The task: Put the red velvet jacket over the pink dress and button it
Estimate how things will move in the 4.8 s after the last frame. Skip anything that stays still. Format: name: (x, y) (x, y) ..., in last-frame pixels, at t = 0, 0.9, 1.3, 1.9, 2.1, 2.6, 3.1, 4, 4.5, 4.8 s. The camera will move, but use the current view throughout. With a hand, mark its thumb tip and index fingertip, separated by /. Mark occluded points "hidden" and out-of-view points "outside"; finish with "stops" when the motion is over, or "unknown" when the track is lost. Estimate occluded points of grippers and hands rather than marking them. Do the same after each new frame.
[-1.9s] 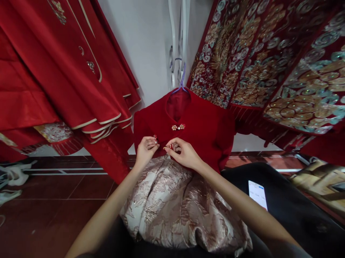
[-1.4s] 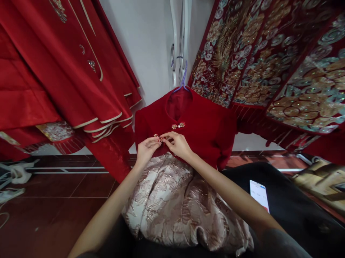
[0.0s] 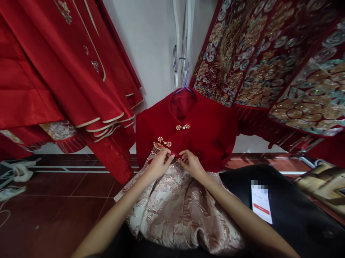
left hand: (173, 155)/(173, 157) (169, 162)/(169, 158) (171, 163)/(170, 159) (170, 160)/(171, 157) (170, 161)/(171, 158) (167, 162)/(167, 156) (169, 161)/(170, 160) (161, 143)/(162, 143) (163, 141)/(164, 141) (174, 132)/(176, 131)
right hand: (180, 160)/(179, 155) (173, 159)/(169, 157) (176, 157)/(173, 155) (176, 158)/(172, 155) (175, 158)/(173, 155) (177, 158)/(177, 151) (178, 161)/(176, 158) (182, 169)/(181, 167) (182, 169)/(180, 167) (191, 179)/(187, 176)

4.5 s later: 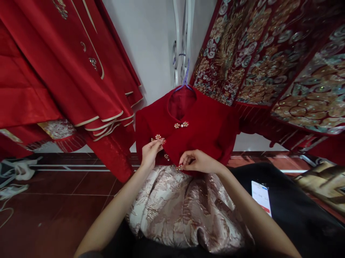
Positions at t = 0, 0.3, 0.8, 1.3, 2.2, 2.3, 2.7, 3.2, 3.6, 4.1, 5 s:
red velvet jacket: (190, 130) (190, 131) (193, 132) (200, 122) (189, 112) (189, 111) (189, 110) (188, 114) (185, 130) (176, 138) (176, 138)
pink brocade dress: (182, 206) (182, 206) (182, 206) (182, 206) (182, 206) (182, 206) (182, 206) (182, 206) (182, 206) (185, 185) (183, 191)
left hand: (163, 140)/(164, 140) (174, 131)/(176, 130) (185, 129)/(183, 127) (179, 123)/(177, 121) (155, 127)/(155, 127) (154, 128)/(153, 129) (153, 125)/(151, 125) (140, 114)/(140, 113) (144, 122)/(140, 123) (146, 112)/(145, 114) (142, 130)/(141, 130)
right hand: (181, 169)/(180, 166) (191, 178)/(187, 175) (202, 165)/(197, 163) (179, 121)/(179, 110) (216, 128)/(220, 120) (217, 128)/(221, 116) (216, 123)/(227, 109) (218, 117)/(224, 110) (221, 117)/(225, 110) (228, 109)/(225, 106) (230, 140)/(225, 141)

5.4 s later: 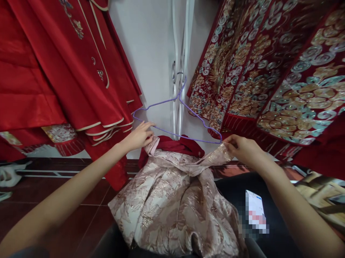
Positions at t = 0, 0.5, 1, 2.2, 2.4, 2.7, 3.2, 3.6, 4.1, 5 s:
red velvet jacket: (174, 145) (174, 145) (174, 145) (174, 145) (174, 145) (174, 145) (174, 145) (174, 145) (174, 145) (168, 104)
pink brocade dress: (179, 198) (180, 199) (180, 197) (180, 192) (181, 192) (181, 191) (181, 190) (180, 190) (181, 187) (179, 192)
left hand: (153, 137)/(152, 139) (151, 137)/(149, 139) (152, 139)/(151, 141) (134, 130)/(131, 133) (134, 130)/(132, 133) (130, 128)/(130, 129) (150, 114)/(151, 116) (141, 126)/(142, 128) (149, 118)/(145, 118) (162, 54)/(152, 58)
right hand: (227, 143)/(224, 144) (236, 141)/(233, 140) (235, 132)/(232, 131) (215, 113)/(213, 111) (215, 113)/(213, 110) (215, 113)/(213, 110) (220, 113)/(218, 111) (220, 114)/(222, 115) (220, 115)/(221, 115) (195, 131)/(196, 130)

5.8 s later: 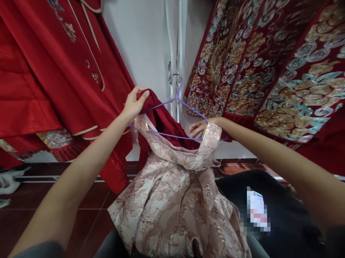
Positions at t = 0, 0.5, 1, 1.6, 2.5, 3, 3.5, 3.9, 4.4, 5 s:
red velvet jacket: (164, 123) (170, 123) (182, 122) (182, 125) (187, 125) stops
left hand: (150, 91)/(146, 95) (151, 91)/(149, 97) (139, 100)/(136, 102) (144, 117)/(138, 118) (174, 140)/(170, 134) (173, 139)/(175, 137) (176, 143)/(176, 136) (179, 140)/(177, 136) (179, 139)/(178, 136) (179, 141)/(181, 135)

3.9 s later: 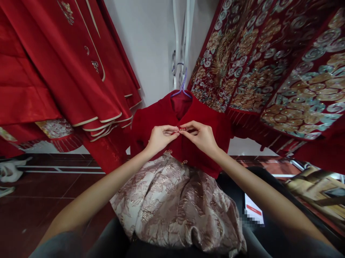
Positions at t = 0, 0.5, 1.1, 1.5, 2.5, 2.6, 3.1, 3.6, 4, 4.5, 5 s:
red velvet jacket: (189, 119) (188, 118) (189, 118) (188, 128) (187, 132) stops
left hand: (181, 134)/(179, 130) (181, 133)/(180, 130) (181, 135)/(184, 129) (178, 133)/(180, 129) (177, 160)/(181, 157) (174, 159)/(178, 157) (158, 148)/(153, 141) (160, 146)/(157, 141) stops
right hand: (182, 131)/(180, 128) (182, 132)/(184, 127) (183, 136)/(189, 122) (184, 153)/(184, 138) (181, 155)/(173, 147) (181, 155)/(174, 143) (176, 157)/(173, 149) (181, 152)/(177, 144) (175, 158)/(174, 147) (167, 150)/(168, 147) (161, 141)/(162, 141)

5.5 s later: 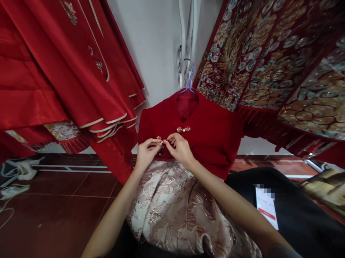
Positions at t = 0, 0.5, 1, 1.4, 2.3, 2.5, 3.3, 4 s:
left hand: (162, 144)/(162, 142) (161, 156)/(161, 153) (164, 160)/(165, 158) (169, 164)/(169, 162) (170, 161)/(169, 162) (170, 162)/(169, 163) (172, 162)/(170, 160) (176, 161)/(172, 154)
right hand: (167, 141)/(168, 141) (186, 151)/(184, 153) (185, 161)/(186, 158) (178, 165)/(180, 165) (175, 161)/(175, 155) (175, 160)/(175, 156) (181, 158)/(184, 155) (178, 160)/(177, 158)

